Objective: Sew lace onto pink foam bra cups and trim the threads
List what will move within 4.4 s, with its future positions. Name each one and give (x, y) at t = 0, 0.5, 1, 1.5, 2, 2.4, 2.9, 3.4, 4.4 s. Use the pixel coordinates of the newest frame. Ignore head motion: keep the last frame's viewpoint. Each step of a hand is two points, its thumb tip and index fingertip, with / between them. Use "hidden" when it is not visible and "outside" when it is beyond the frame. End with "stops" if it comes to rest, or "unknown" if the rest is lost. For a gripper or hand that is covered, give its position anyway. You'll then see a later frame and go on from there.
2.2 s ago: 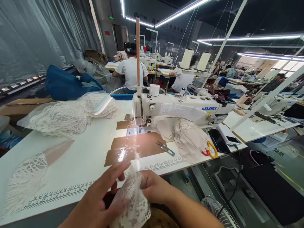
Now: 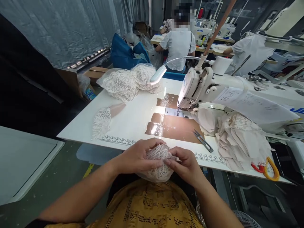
pink foam bra cup with white lace: (158, 163) (159, 155) (161, 148) (165, 139) (155, 102) (168, 110) (169, 115) (169, 109) (158, 110)
left hand: (160, 164)/(165, 145) (163, 154)/(163, 152) (165, 142)/(165, 147) (171, 137)/(170, 141) (154, 100)/(152, 104) (179, 124)/(174, 128) (175, 119)/(177, 118) (174, 115)/(177, 115) (161, 116)/(163, 110)
right hand: (166, 161)/(166, 161) (167, 152)/(168, 156) (173, 143)/(172, 139) (170, 135)/(172, 139) (190, 124)/(187, 124) (184, 121)/(178, 121) (184, 125)/(176, 122) (183, 124)/(175, 118) (182, 123)/(177, 119)

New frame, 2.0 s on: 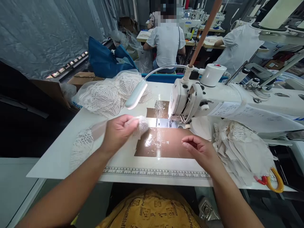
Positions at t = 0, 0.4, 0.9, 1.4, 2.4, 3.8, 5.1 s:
pink foam bra cup with white lace: (139, 127) (157, 131) (159, 136) (159, 129) (153, 130) (112, 142) (111, 137)
pink foam bra cup with white lace: (85, 142) (85, 142) (85, 142) (85, 142) (85, 142) (213, 153) (160, 165)
left hand: (140, 121)/(139, 124) (174, 140)/(169, 144) (169, 135)/(171, 132) (167, 130)/(171, 128) (153, 133)/(154, 124) (123, 165)/(121, 144) (139, 181)/(144, 179)
right hand: (185, 144)/(182, 142) (178, 137)/(171, 137) (179, 139)/(170, 135) (178, 137)/(169, 130) (177, 137)/(171, 131) (188, 187)/(185, 180) (166, 169)/(170, 162)

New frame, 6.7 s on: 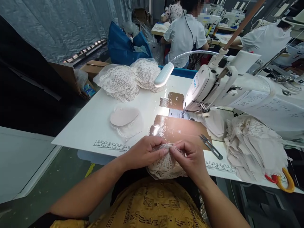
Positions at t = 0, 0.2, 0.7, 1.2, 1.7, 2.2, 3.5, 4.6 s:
pink foam bra cup with white lace: (166, 163) (168, 160) (168, 142) (171, 116) (172, 117) (172, 114) (170, 135) (170, 133)
right hand: (172, 149)/(173, 154) (173, 145)/(173, 145) (186, 133)/(184, 136) (192, 126)/(186, 125) (189, 128)/(182, 124) (188, 129)/(181, 120) (185, 131)/(180, 130) (187, 132)/(180, 131)

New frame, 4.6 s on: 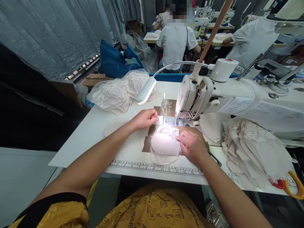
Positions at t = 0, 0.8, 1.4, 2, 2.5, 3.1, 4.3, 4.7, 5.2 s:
pink foam bra cup with white lace: (165, 143) (169, 147) (164, 139) (167, 133) (166, 134) (165, 133) (163, 132) (163, 131) (163, 129)
left hand: (159, 120)/(155, 121) (174, 136)/(177, 130) (168, 131)/(176, 127) (170, 134)/(168, 138) (168, 134)/(167, 137) (169, 139)/(176, 139) (168, 139)/(177, 135) (169, 137)/(176, 132) (168, 133)/(176, 130)
right hand: (182, 141)/(176, 140) (183, 136)/(178, 132) (180, 134)/(179, 136) (187, 135)/(180, 134) (182, 138)/(176, 135) (185, 144)/(178, 142) (185, 142)/(177, 140) stops

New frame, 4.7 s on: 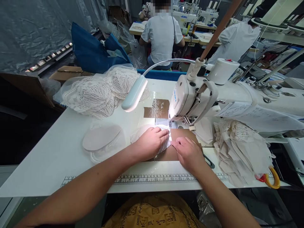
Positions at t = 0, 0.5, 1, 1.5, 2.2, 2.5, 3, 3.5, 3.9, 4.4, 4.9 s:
pink foam bra cup with white lace: (156, 136) (156, 133) (156, 124) (156, 122) (156, 122) (157, 139) (157, 139) (157, 133) (158, 128) (157, 124) (156, 121)
left hand: (162, 142)/(169, 136) (162, 138)/(169, 134) (162, 132)/(169, 129) (162, 128)/(169, 127) (159, 127)/(164, 124) (163, 134)/(160, 135) (166, 137)/(169, 133) (163, 135)/(170, 130) (163, 134)/(170, 130) (165, 132)/(170, 128) (166, 140)/(169, 134)
right hand: (179, 146)/(172, 146) (179, 144)/(173, 144) (178, 139)/(170, 134) (178, 137)/(169, 130) (179, 135)/(170, 130) (179, 135)/(172, 131) (177, 138)/(169, 133) (177, 136)/(170, 130) (176, 136)/(169, 130) (177, 137)/(170, 131) (178, 135)/(171, 129)

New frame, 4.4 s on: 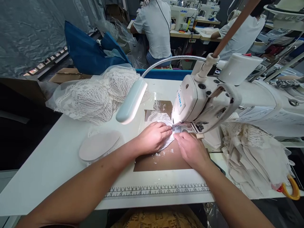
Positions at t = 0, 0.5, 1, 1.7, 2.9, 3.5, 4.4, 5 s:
pink foam bra cup with white lace: (159, 129) (158, 125) (159, 127) (159, 129) (159, 129) (158, 128) (158, 126) (157, 121)
left hand: (168, 138)/(174, 133) (170, 147)/(172, 139) (166, 141)/(175, 138) (169, 142)/(173, 135) (172, 144)/(169, 144) (171, 142)/(173, 141) (169, 142)/(172, 140) (167, 136)/(171, 131)

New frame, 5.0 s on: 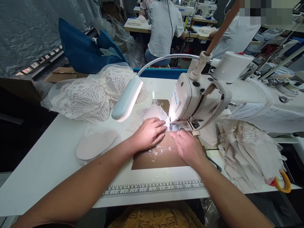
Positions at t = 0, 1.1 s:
pink foam bra cup with white lace: (98, 145) (99, 152)
pink foam bra cup with white lace: (154, 120) (145, 119)
left hand: (165, 134)/(169, 129) (89, 145)/(79, 149)

